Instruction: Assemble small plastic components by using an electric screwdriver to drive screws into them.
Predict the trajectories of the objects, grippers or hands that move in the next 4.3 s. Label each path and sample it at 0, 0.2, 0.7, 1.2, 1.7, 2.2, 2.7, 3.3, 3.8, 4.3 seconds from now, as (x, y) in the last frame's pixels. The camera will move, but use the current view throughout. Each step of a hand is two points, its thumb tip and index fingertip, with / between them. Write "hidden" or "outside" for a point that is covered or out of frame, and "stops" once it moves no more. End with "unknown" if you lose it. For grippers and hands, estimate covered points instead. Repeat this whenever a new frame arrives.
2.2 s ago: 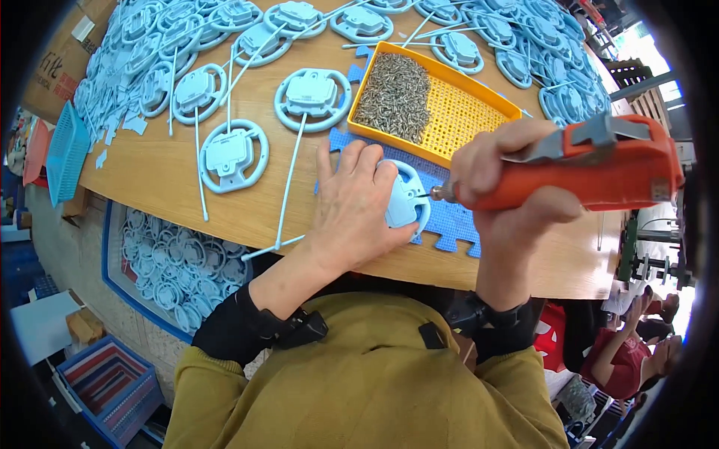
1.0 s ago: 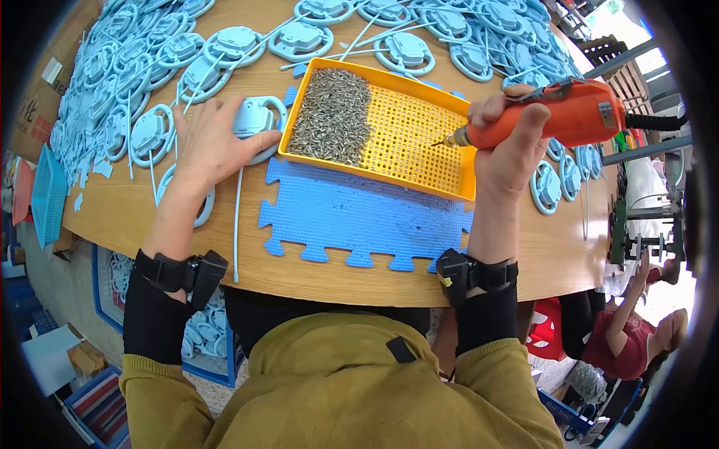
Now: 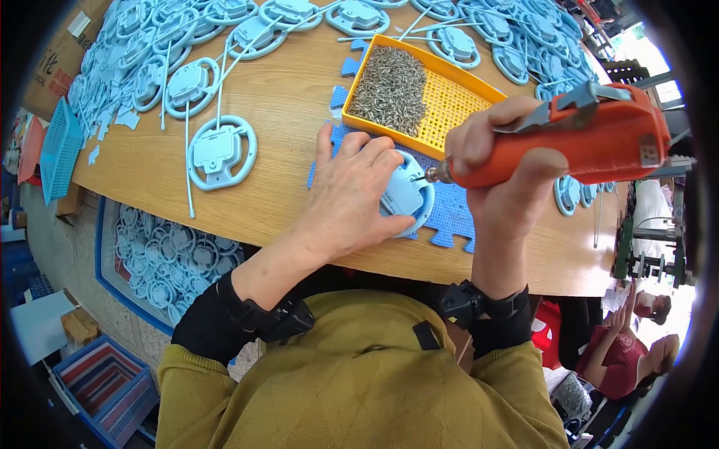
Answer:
orange electric screwdriver: (562, 144) (557, 136) (598, 123) (580, 106) (605, 176) (566, 158) (600, 146) (600, 162) (597, 159) (576, 178)
light blue plastic wheel with rod: (404, 191) (402, 190) (219, 249) hidden hidden hidden hidden hidden hidden hidden
light blue plastic wheel with rod: (220, 152) (220, 152) (220, 152) (246, 152) (420, 187) (414, 182) hidden hidden hidden hidden
light blue plastic wheel with rod: (257, 35) (257, 35) (257, 35) (257, 35) (257, 35) (257, 35) (257, 35) (288, 47) (397, 205) (408, 203)
left hand: (401, 218)/(400, 162) (402, 216)/(401, 161) (222, 263)/(215, 186) (235, 183)/(247, 127) (427, 205)/(408, 167) (425, 204)/(415, 166) (243, 133)/(222, 84) (284, 71)/(284, 19) (377, 247)/(412, 188) (405, 233)/(421, 185)
right hand: (581, 178)/(495, 107) (553, 167)/(481, 112) (601, 123)/(568, 95) (574, 103)/(546, 87) (628, 218)/(553, 126) (544, 192)/(486, 136) (610, 171)/(567, 115) (605, 190)/(563, 133) (604, 179)/(566, 128) (588, 234)/(511, 145)

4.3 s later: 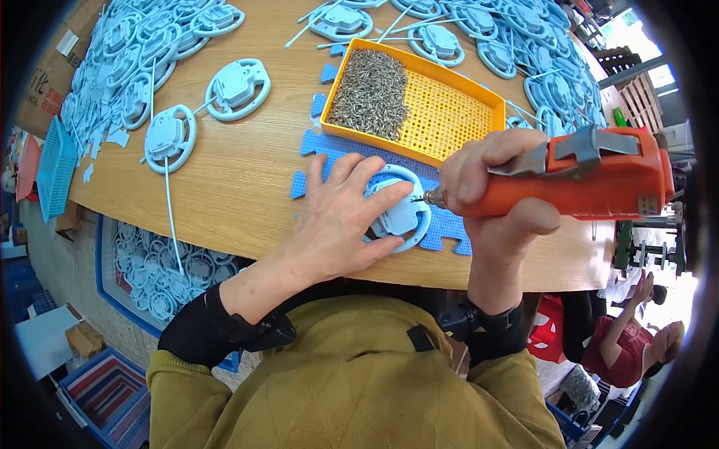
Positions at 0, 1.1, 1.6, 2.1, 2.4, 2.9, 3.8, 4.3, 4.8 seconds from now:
orange electric screwdriver: (562, 180) (590, 151) (619, 186) (567, 192) (562, 178) (575, 161) (549, 184) (609, 221) (564, 193)
light blue plastic wheel with rod: (238, 89) (238, 86) (395, 202) (400, 204) (399, 203) (403, 218) (369, 228) (393, 208) (387, 208)
left hand: (393, 240)/(406, 191) (223, 105)/(221, 64) (377, 229)/(397, 173) (396, 228)/(398, 171) (395, 230)/(397, 170) (405, 229)/(409, 185) (358, 211)/(364, 178) (386, 243)/(400, 215) (384, 232)/(400, 219)
right hand: (573, 243)/(491, 148) (597, 175)/(547, 126) (642, 248)/(595, 141) (549, 240)/(482, 149) (569, 233)/(484, 144) (492, 212)/(479, 143) (511, 238)/(537, 158) (607, 279)/(540, 173) (549, 255)/(474, 149)

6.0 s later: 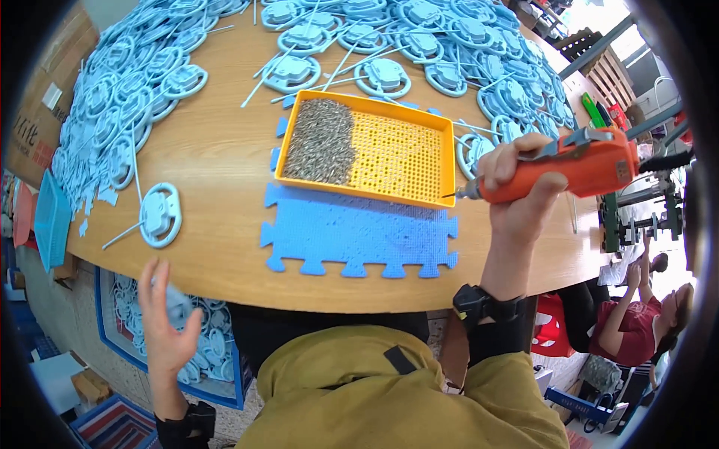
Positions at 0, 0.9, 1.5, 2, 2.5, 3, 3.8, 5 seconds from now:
orange electric screwdriver: (559, 168) (528, 170) (540, 171) (526, 168) (543, 180) (491, 210) (547, 166) (480, 219)
light blue plastic wheel with rod: (161, 213) (352, 237) (365, 234) (364, 241) (366, 239) (370, 236) (201, 222) (201, 222)
light blue plastic wheel with rod: (291, 73) (291, 73) (291, 73) (291, 73) (291, 73) (291, 73) (291, 73) (313, 238)
left hand: (190, 308)/(167, 260) (366, 278)/(376, 219) (367, 260)/(357, 211) (367, 263)/(356, 212) (368, 263)/(357, 211) (373, 260)/(362, 211) (274, 104)/(268, 68) (328, 255)/(305, 225)
right hand: (571, 194)/(519, 140) (534, 204)/(484, 156) (548, 208)/(492, 142) (538, 213)/(488, 154) (584, 253)/(525, 149) (499, 253)/(441, 167) (566, 208)/(516, 142) (548, 290)/(452, 172)

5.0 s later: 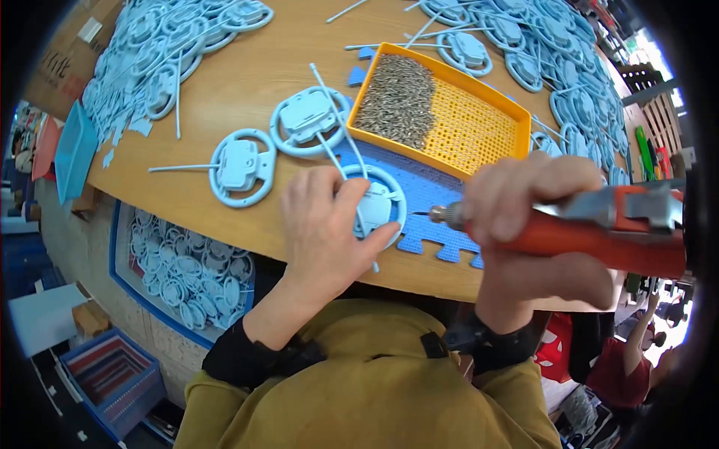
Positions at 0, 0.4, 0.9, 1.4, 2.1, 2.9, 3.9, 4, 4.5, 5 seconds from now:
orange electric screwdriver: (584, 230) (502, 248) (447, 284) (548, 237) (602, 312) (499, 238) (593, 224) (631, 213) (616, 193) (609, 185)
light blue plastic wheel with rod: (371, 205) (362, 212) (358, 208) (360, 199) (349, 197) (359, 203) (358, 214) (346, 210) stops
light blue plastic wheel with rod: (310, 118) (310, 118) (310, 118) (310, 118) (310, 118) (310, 118) (310, 118) (292, 122) (443, 229) (428, 232)
left hand: (382, 226)/(366, 189) (369, 239)/(355, 191) (367, 238)/(357, 192) (389, 248)/(380, 224) (408, 271)/(400, 261) (368, 235)/(348, 186) (350, 234)/(335, 182) (317, 211)/(299, 163) (392, 300)/(400, 277) (408, 277)/(431, 232)
right hand: (620, 318)/(569, 172) (506, 363)/(417, 185) (352, 340)/(363, 238) (605, 339)/(522, 188) (589, 390)/(550, 268) (479, 345)/(409, 176) (613, 293)/(535, 157) (641, 266)/(597, 156) (623, 233)/(583, 159) (608, 214)/(563, 152)

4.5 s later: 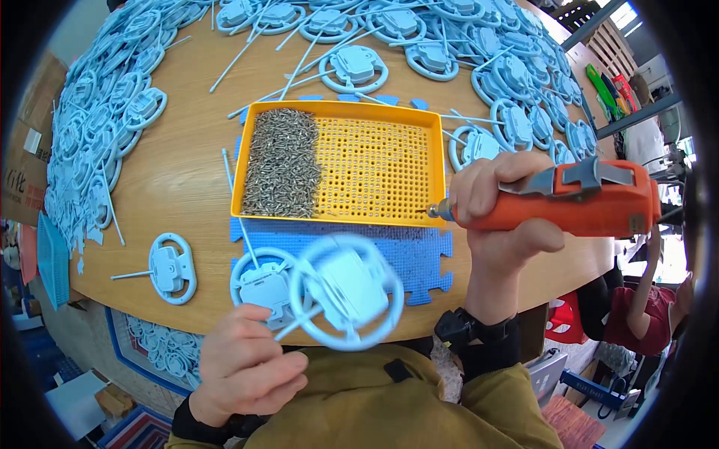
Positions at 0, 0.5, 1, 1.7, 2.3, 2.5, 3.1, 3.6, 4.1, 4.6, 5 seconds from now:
orange electric screwdriver: (556, 202) (539, 200) (571, 268) (544, 208) (529, 201) (528, 197) (529, 209) (517, 194) (538, 242) (511, 307) (493, 265)
light blue plastic wheel with rod: (346, 292) (348, 285) (361, 273) (360, 274) (363, 268) (363, 269) (361, 271) (362, 267) (362, 271) (364, 266) (355, 266)
left hand: (306, 370)/(297, 356) (338, 334)/(341, 293) (366, 300)/(357, 247) (367, 307)/(353, 253) (369, 304)/(355, 249) (368, 302)/(354, 250) (370, 303)/(352, 250) (371, 298)/(353, 245) (369, 301)/(351, 247) (370, 296)/(353, 246) (367, 290)/(347, 243)
right hand: (570, 258)/(501, 166) (534, 252)/(468, 167) (601, 346)/(541, 207) (564, 275)/(498, 168) (515, 243)/(481, 181) (542, 278)/(477, 174) (541, 293)/(468, 176) (527, 274)/(456, 171) (603, 340)/(531, 177) (536, 384)/(456, 253) (455, 353)/(404, 223)

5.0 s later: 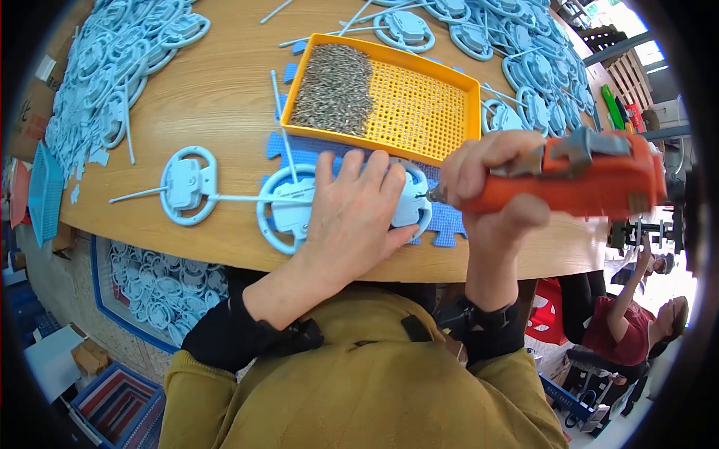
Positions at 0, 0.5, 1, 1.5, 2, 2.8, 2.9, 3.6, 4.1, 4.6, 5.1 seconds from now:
orange electric screwdriver: (556, 180) (558, 178) (581, 235) (536, 209) (488, 146) (406, 104) stops
light blue plastic wheel with rod: (188, 185) (188, 185) (122, 184) hidden hidden hidden hidden hidden hidden hidden hidden
light blue plastic wheel with rod: (401, 202) (147, 275) hidden hidden hidden hidden hidden hidden hidden hidden hidden
light blue plastic wheel with rod: hidden hidden hidden (558, 176) (558, 176) (558, 176) (558, 176) (558, 176) (558, 176) (549, 176) (534, 141)
heap of light blue plastic wheels: hidden hidden hidden (530, 67) (530, 67) (530, 67) (530, 67) (533, 80) (469, 36) (497, 32) (497, 32)
left hand: (408, 228)/(401, 176) (162, 296)/(139, 254) (156, 199)/(133, 171) (97, 173)/(83, 167) (131, 134)/(119, 123) outside/(514, 74) outside/(523, 81) (537, 142)/(564, 122) (413, 47)/(426, 16) outside outside
right hand: (552, 223)/(486, 144) (559, 219)/(511, 150) (575, 275)/(547, 201) (506, 236)/(511, 211) (472, 215)/(491, 149) (572, 172)/(594, 149) (582, 164)/(598, 155) (566, 112)/(578, 105) (497, 64)/(504, 44) (545, 182)/(550, 142) (521, 158)/(541, 121)

